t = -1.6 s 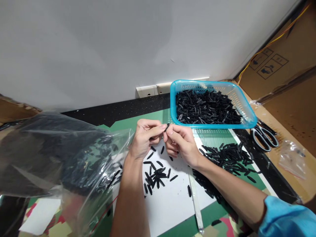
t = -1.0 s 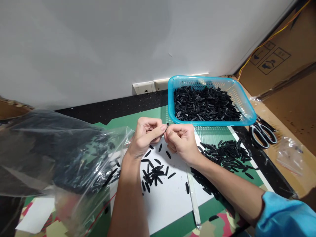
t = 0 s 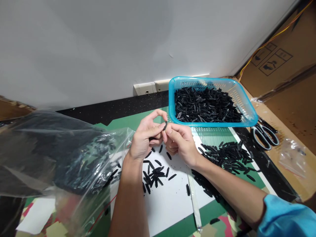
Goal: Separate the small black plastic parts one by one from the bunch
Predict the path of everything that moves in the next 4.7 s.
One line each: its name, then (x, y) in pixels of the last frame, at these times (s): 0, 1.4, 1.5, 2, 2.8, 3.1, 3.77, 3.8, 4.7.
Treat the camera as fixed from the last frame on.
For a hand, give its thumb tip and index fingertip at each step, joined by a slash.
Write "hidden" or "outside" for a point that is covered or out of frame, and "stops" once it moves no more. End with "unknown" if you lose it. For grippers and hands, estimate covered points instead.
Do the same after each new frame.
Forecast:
left hand: (172, 124)/(165, 121) (172, 125)/(165, 123) (174, 126)/(167, 123) (172, 127)/(168, 124) (170, 126)/(166, 125) (170, 128)/(165, 125) (173, 130)/(170, 127) (172, 130)/(170, 127) (171, 124)/(167, 125)
right hand: (165, 126)/(168, 142) (165, 127)/(172, 142) (165, 127)/(173, 142) (163, 130)/(173, 142) (166, 128)/(171, 146) (166, 128)/(172, 144) (163, 132)/(175, 145) (163, 132)/(175, 145) (167, 127)/(173, 144)

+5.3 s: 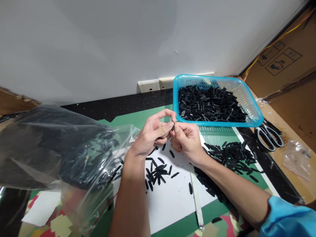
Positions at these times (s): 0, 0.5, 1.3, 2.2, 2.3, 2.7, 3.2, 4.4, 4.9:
right hand: (173, 124)/(178, 141) (176, 123)/(176, 142) (171, 130)/(177, 143) (168, 132)/(177, 142) (169, 131)/(177, 143) (170, 129)/(175, 144) (169, 127)/(172, 143) (168, 129)/(170, 145) (167, 129)/(170, 144)

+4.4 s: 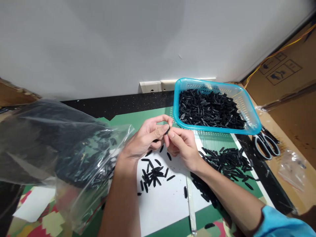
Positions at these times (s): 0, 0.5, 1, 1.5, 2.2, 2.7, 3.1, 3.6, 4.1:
left hand: (173, 125)/(169, 127) (172, 126)/(167, 127) (176, 131)/(171, 130) (176, 127)/(172, 128) (175, 126)/(170, 128) (176, 131)/(169, 129) (178, 129)/(171, 128) (178, 127)/(171, 126) (176, 125)/(170, 125)
right hand: (167, 132)/(168, 148) (166, 132)/(168, 147) (168, 133)/(171, 147) (169, 131)/(173, 146) (169, 132)/(173, 148) (165, 131)/(170, 147) (166, 131)/(174, 144) stops

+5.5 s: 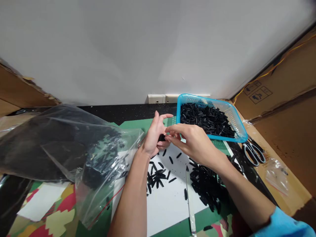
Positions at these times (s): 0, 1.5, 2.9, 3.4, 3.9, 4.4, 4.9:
small black plastic part: (167, 134) (179, 138) (179, 137) (180, 136) (179, 128) (177, 127) (175, 127)
long white scraping blade: (191, 203) (191, 203) (191, 203) (191, 203) (191, 203) (190, 200) (227, 142)
left hand: (164, 108)/(175, 117) (179, 133)/(168, 142) (179, 132)/(168, 142) (181, 134)/(174, 146) (180, 131)/(178, 142) (178, 128)/(177, 139) (177, 131)/(181, 139)
right hand: (169, 137)/(164, 136) (181, 140)/(181, 141) (182, 139)/(181, 140) (182, 139)/(182, 139) (187, 166)/(187, 169) (189, 188)/(190, 193) (207, 134)/(214, 137)

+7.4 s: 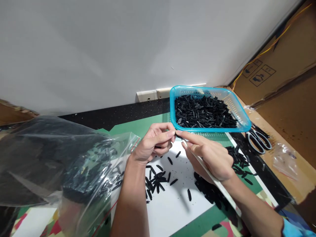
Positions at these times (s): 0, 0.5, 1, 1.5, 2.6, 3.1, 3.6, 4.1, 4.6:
small black plastic part: (175, 134) (172, 140) (171, 142) (173, 139) (176, 141) (171, 142) (170, 144) (170, 144) (173, 139)
long white scraping blade: (211, 176) (215, 167) (213, 167) (212, 166) (201, 183) (212, 173) (211, 173) (211, 171) (209, 180)
left hand: (177, 133)/(172, 142) (171, 137)/(164, 145) (169, 139)/(166, 147) (172, 137)/(166, 145) (177, 139)/(168, 149) (171, 140)/(163, 147) (169, 142)/(163, 148) (171, 144)/(163, 149) (174, 136)/(170, 148)
right hand: (185, 145)/(188, 160) (181, 152)/(191, 159) (179, 156)/(187, 159) (181, 151)/(189, 159) (180, 152)/(181, 160) (177, 157)/(188, 161) (176, 160)/(183, 160) (175, 158)/(184, 161) (179, 152)/(184, 163)

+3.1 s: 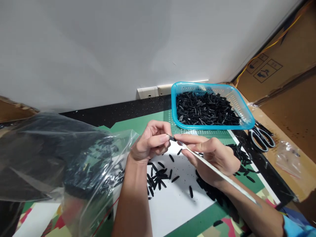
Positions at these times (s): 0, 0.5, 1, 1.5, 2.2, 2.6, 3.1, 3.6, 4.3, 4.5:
long white scraping blade: (216, 171) (215, 171) (215, 169) (212, 179) (220, 160) (219, 162) (211, 184) (206, 186) (221, 168) (217, 170)
left hand: (172, 137)/(164, 144) (171, 139)/(164, 145) (172, 141)/(165, 146) (176, 133)/(171, 145) (173, 138)/(166, 147) (172, 138)/(167, 146) (176, 135)/(172, 149) (175, 136)/(173, 147) (180, 143)/(171, 149) (171, 143)/(163, 147)
right hand: (179, 154)/(190, 158) (178, 157)/(185, 158) (177, 155)/(186, 158) (181, 149)/(186, 160) (179, 154)/(188, 152) (179, 154)/(190, 155) (182, 154)/(184, 167) (179, 153)/(184, 167) (188, 140)/(195, 153) (179, 152)/(191, 157)

